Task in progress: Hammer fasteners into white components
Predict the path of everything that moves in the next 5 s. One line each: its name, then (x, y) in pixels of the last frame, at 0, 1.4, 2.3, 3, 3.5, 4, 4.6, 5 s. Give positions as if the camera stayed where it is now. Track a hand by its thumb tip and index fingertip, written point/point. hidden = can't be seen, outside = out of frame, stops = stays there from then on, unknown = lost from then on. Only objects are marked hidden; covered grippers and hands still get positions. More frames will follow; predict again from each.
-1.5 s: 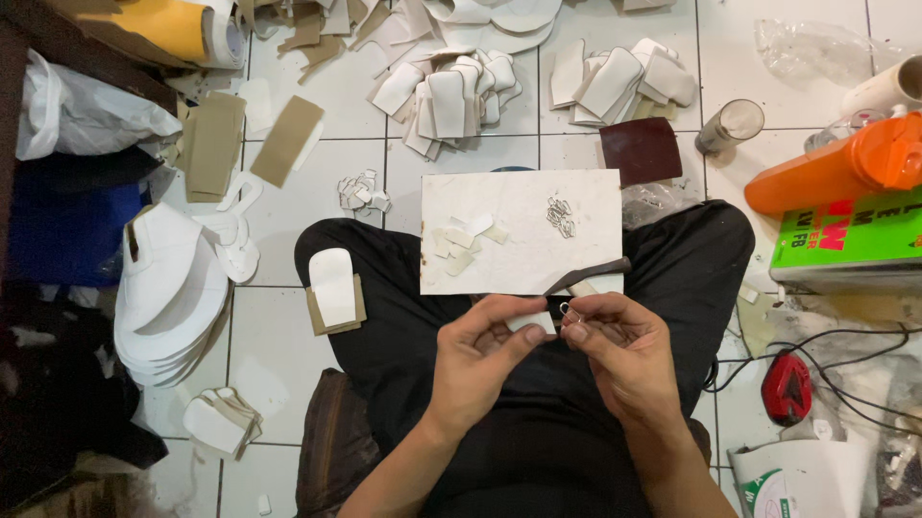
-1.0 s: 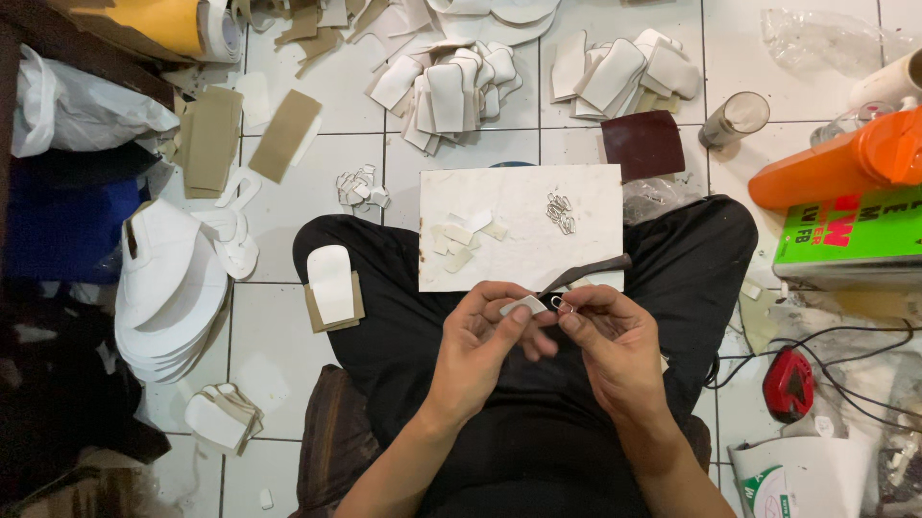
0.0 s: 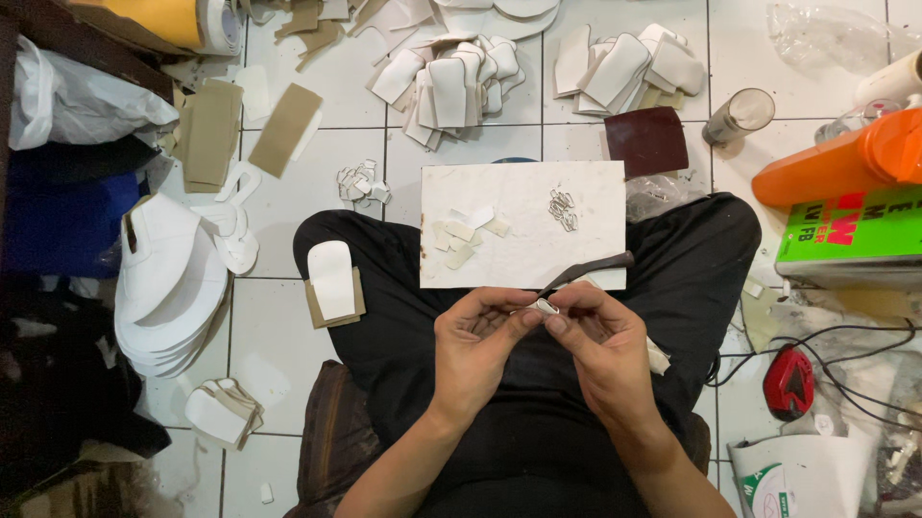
small metal ring fastener: (549, 305) (536, 290) hidden hidden hidden hidden hidden hidden
right hand: (548, 317)/(555, 299) (544, 297)/(545, 289) (548, 306)/(545, 304) (547, 311)/(548, 301) (552, 305)/(552, 299) (554, 311)/(557, 303) (551, 309)/(549, 305) (546, 302)/(548, 299)

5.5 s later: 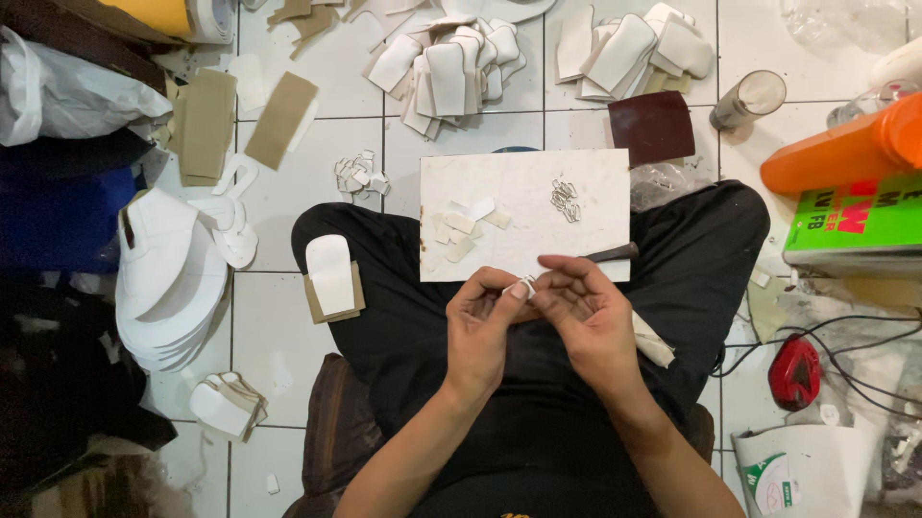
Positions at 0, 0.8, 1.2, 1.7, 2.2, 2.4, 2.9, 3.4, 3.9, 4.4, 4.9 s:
hammer with pale wrapped handle: (637, 328) (637, 328) (637, 328) (637, 328) (589, 282) (589, 268) (533, 215) (529, 218) (534, 231) (534, 230) (538, 219)
small white tab: (524, 288) (535, 289) (527, 305) (521, 230) (525, 209) (526, 208) (522, 209) (519, 213) (518, 217) (516, 211) (522, 211)
left hand: (530, 286)/(530, 288) (536, 285)/(536, 287) (521, 294)/(517, 291) (515, 223)/(509, 221) (518, 212)/(512, 209) (517, 219)/(514, 207) (515, 220)/(511, 212) stops
right hand: (539, 289)/(543, 261) (538, 292)/(560, 252) (534, 309)/(538, 258) (560, 205)/(553, 198) (582, 321)/(607, 281) (594, 288)/(599, 280) (556, 226)/(554, 244) (551, 223)/(559, 245) (555, 237)/(562, 257) (551, 235)/(561, 255) (552, 221)/(559, 244)

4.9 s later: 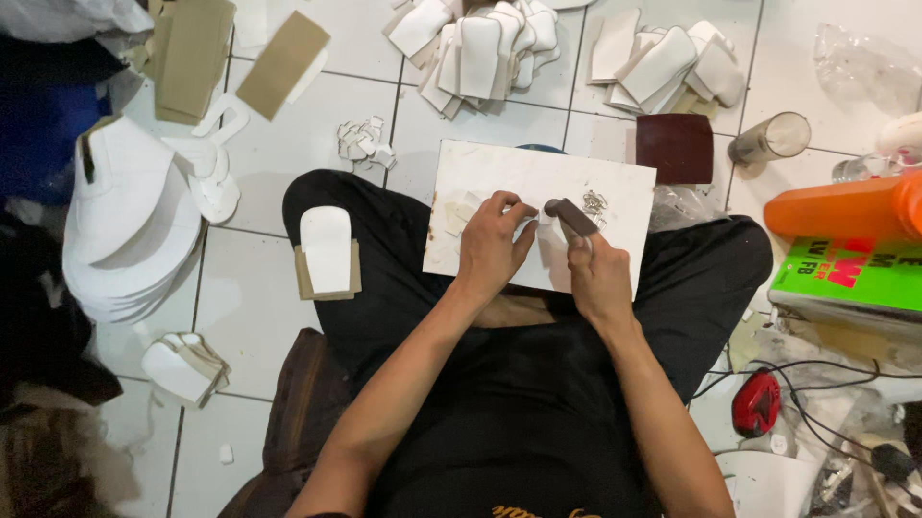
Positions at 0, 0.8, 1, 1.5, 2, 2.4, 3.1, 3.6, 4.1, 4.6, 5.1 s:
hammer with pale wrapped handle: (578, 237) (582, 243) (581, 254) (587, 235) (601, 309) (603, 296) stops
small white tab: (543, 217) (542, 216) (542, 222) (543, 219) (516, 219) (549, 295) (554, 299) (546, 294) (371, 133) hidden hidden
left hand: (531, 228)/(530, 220) (532, 228)/(530, 218) (532, 228)/(532, 218) (532, 229)/(533, 214) (525, 224)/(527, 214) (531, 293)/(535, 299) (539, 301)/(537, 304) (534, 297)/(532, 287) (375, 149)/(379, 139) (437, 169)/(442, 154) (498, 222)/(497, 209)
right hand: (575, 235)/(574, 256) (580, 243)/(577, 266) (576, 248)/(577, 269) (578, 235)/(576, 260) (575, 310)/(588, 302) (569, 305)/(576, 281) (567, 302)/(568, 274) (540, 298)/(556, 275) (558, 289)/(566, 276) (604, 262)/(611, 258) (606, 208)/(610, 197)

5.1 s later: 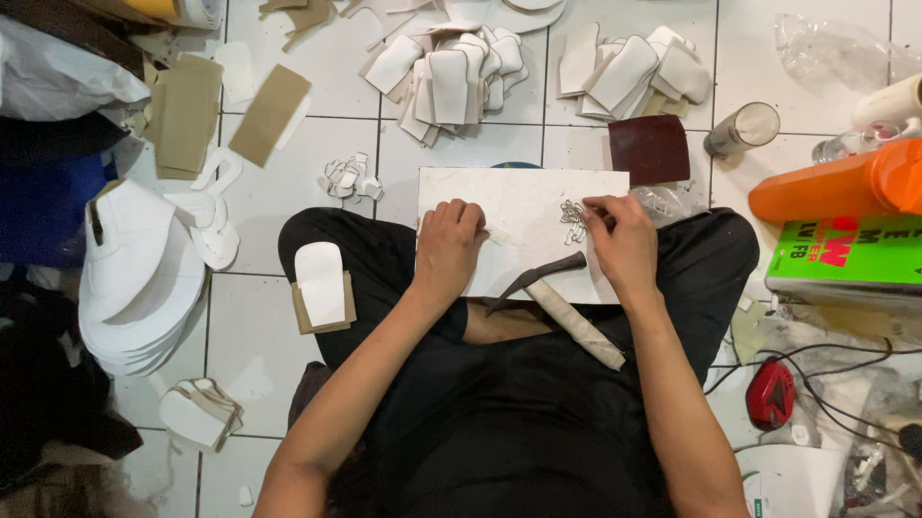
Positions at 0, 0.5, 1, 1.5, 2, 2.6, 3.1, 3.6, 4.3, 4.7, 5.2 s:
small white tab: hidden (489, 233) (550, 296) (561, 315) (548, 319) (559, 327) (557, 348) (572, 330) (553, 318) (566, 329) (572, 335)
small metal ring fastener: hidden (590, 214) (575, 290) (570, 304) (565, 313) (568, 318) (570, 325) (577, 329) (591, 308) (580, 321) (572, 332)
left hand: (483, 239)/(480, 227) (491, 222)/(488, 214) (542, 302)/(541, 282) (562, 319)/(557, 311) (558, 321)/(551, 316) (570, 330)/(569, 304) (567, 330)/(568, 312) (573, 336)/(575, 315) (556, 321)/(566, 295) (563, 333)/(559, 320) (569, 342)/(570, 331)
right hand: (585, 214)/(588, 204) (591, 220)/(592, 207) (584, 302)/(584, 279) (584, 313)/(588, 301) (576, 322)/(579, 314) (572, 326)/(578, 319) (574, 338)/(580, 334) (577, 336)/(586, 326) (606, 307)/(607, 307) (586, 332)/(598, 319) (573, 346)/(583, 329)

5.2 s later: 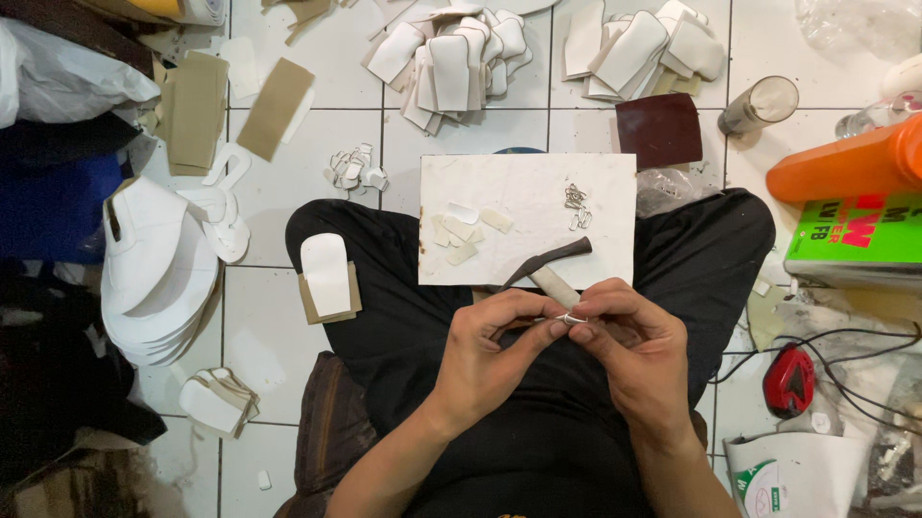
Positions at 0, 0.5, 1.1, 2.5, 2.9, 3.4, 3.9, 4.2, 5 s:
small metal ring fastener: (569, 317) hidden hidden hidden hidden hidden (555, 326) (551, 324) hidden
left hand: (565, 326)/(566, 315) (562, 332)/(561, 317) (561, 323)/(565, 308) (563, 330)/(568, 318) (559, 318)/(567, 306) (553, 315)/(555, 318) (549, 328)/(548, 331) (547, 327)/(545, 335) (547, 331)/(541, 338)
right hand: (571, 330)/(581, 313) (569, 341)/(579, 317) (577, 321)/(579, 315) (580, 325)/(577, 303) (564, 331)/(579, 319) (568, 326)/(579, 325) (567, 335)/(599, 297) (562, 331)/(585, 297) (558, 342)/(578, 317)

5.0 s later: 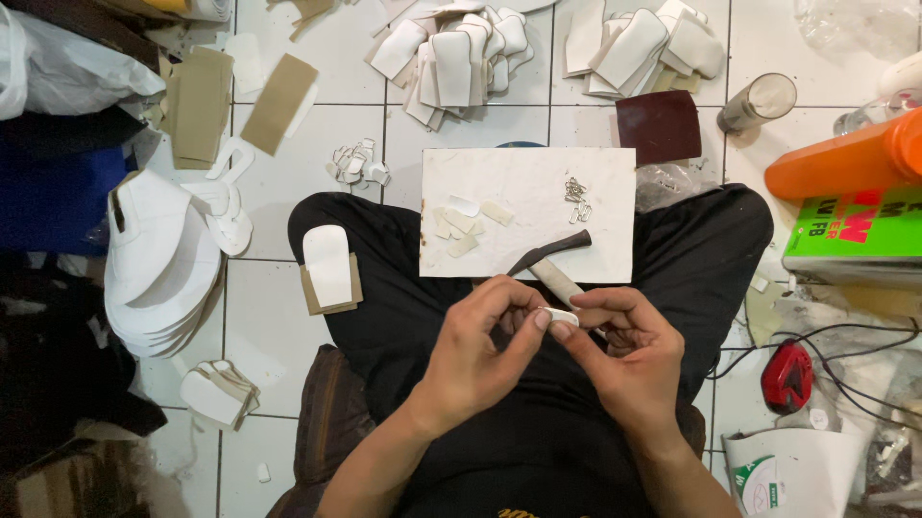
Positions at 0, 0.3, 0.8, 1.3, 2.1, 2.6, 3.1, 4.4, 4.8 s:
small white tab: (562, 317) (561, 319) (547, 331) (555, 316) (559, 328) (557, 320) (545, 318) (566, 203) (520, 212)
left hand: (545, 313)/(539, 321) (547, 317)/(548, 318) (544, 338)/(540, 336) (556, 325)/(550, 318) (556, 344)/(551, 334) (554, 332)/(547, 322) (543, 325)/(533, 324) (517, 225)/(524, 217) (500, 211)/(502, 199)
right hand: (556, 327)/(576, 303) (557, 324)/(571, 297) (550, 338)/(568, 292) (570, 321)/(599, 298) (566, 336)/(604, 285) (565, 326)/(587, 295) (555, 313)/(564, 311) (571, 201)/(570, 198) (524, 208)/(527, 205)

